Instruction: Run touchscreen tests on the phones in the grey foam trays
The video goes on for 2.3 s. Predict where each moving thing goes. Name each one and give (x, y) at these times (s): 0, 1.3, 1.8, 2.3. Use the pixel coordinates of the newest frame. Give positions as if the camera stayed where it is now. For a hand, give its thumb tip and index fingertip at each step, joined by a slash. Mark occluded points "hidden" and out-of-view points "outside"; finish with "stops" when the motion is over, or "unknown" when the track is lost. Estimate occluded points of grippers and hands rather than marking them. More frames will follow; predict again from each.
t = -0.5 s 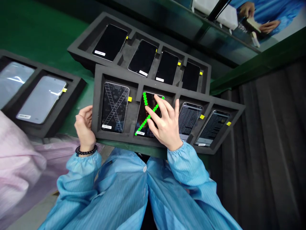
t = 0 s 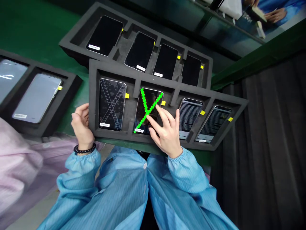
left hand: (72, 113)/(89, 105) (69, 104)/(90, 101) (55, 19)/(74, 28) (87, 47)/(96, 48)

